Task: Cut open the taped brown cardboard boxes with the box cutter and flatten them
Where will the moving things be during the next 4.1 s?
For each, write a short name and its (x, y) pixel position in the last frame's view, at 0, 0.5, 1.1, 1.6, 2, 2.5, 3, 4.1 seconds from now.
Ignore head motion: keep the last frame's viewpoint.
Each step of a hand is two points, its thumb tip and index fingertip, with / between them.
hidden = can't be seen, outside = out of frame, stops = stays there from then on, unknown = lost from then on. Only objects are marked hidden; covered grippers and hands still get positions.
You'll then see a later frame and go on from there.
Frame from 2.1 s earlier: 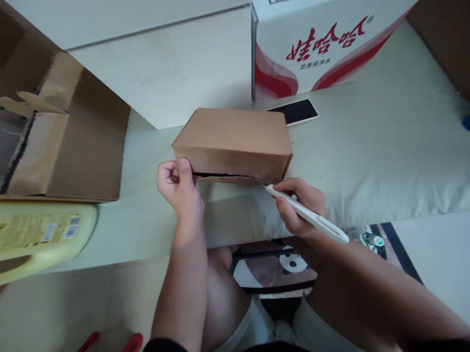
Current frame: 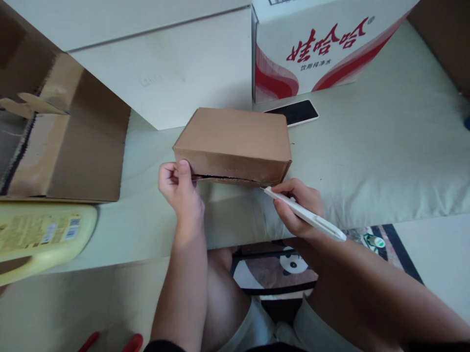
white box cutter: (304, 212) (300, 213) (298, 212) (296, 212) stops

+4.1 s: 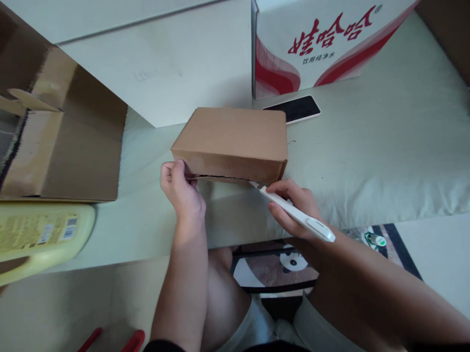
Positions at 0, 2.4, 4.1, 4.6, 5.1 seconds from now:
small brown cardboard box: (231, 144) (243, 167) (229, 136) (233, 136) (239, 137)
white box cutter: (295, 212) (346, 169) (320, 190) (293, 208) (271, 213)
left hand: (178, 156)/(174, 176) (170, 158)/(177, 170) (171, 156)/(178, 172) (176, 159)/(182, 175) (189, 164)/(195, 176)
right hand: (270, 203)/(267, 196) (325, 152)/(323, 157) (294, 177)/(294, 174) (274, 210)/(273, 186) (250, 218)/(252, 199)

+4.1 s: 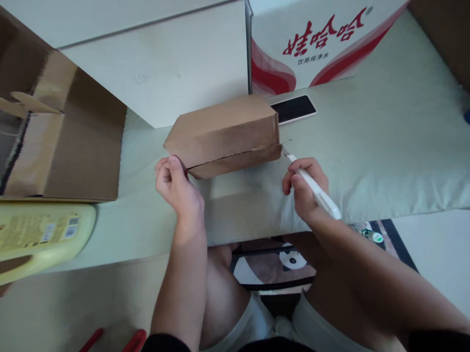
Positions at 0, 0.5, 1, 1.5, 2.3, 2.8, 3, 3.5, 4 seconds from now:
small brown cardboard box: (225, 136) (229, 136) (235, 136) (233, 138) hidden hidden hidden (229, 136) (220, 133)
white box cutter: (314, 187) (288, 204) (267, 209) (259, 204) (292, 185) (301, 183) (305, 184) (307, 185) (333, 177)
left hand: (170, 156)/(177, 172) (174, 158)/(180, 174) (187, 163)/(193, 175) (190, 166)/(196, 175) unknown
right hand: (289, 174)/(289, 172) (269, 206)/(268, 183) (246, 215)/(248, 196) (238, 206)/(242, 189) (270, 178)/(272, 171) (278, 176)/(282, 170) (282, 176)/(285, 172) (287, 176)/(290, 174) (316, 161)/(313, 162)

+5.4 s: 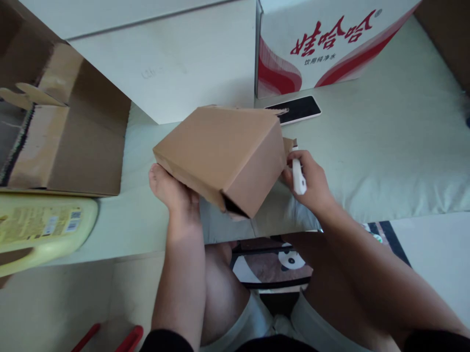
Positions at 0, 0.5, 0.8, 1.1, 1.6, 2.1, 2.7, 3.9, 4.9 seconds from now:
small brown cardboard box: (224, 156) (219, 128) (231, 120) (242, 125) (239, 128) (239, 129) (225, 135) stops
white box cutter: (297, 172) (300, 203) (262, 208) (258, 201) (284, 191) (292, 189) (296, 195) (287, 194) (296, 188)
right hand: (283, 171)/(287, 162) (281, 203)/(275, 192) (242, 213)/(241, 195) (239, 204)/(240, 189) (266, 189)/(267, 179) (275, 184)/(275, 176) (276, 194)/(271, 187) (270, 195)/(265, 188) (281, 186)/(275, 180)

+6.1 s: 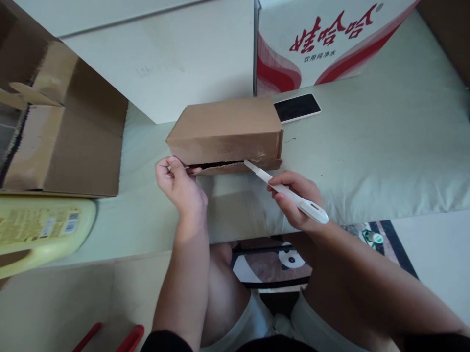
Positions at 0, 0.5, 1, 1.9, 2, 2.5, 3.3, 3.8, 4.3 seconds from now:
white box cutter: (289, 194) (295, 194) (295, 193) (300, 192) (300, 192) (300, 192) (297, 193) stops
right hand: (273, 194)/(267, 188) (278, 191)/(271, 188) (279, 189)/(272, 186) (283, 188)/(275, 186) (283, 188)/(275, 185) (283, 188)/(276, 186) (280, 191)/(274, 188) stops

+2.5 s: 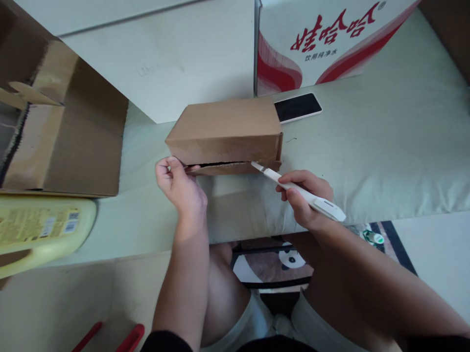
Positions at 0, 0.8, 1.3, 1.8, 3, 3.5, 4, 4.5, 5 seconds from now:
white box cutter: (301, 193) (298, 194) (298, 195) (297, 195) (291, 198) stops
right hand: (284, 188)/(277, 186) (280, 191)/(274, 189) (282, 191)/(275, 190) (281, 192)/(275, 189) (276, 195)/(273, 195) (275, 195)/(272, 196) stops

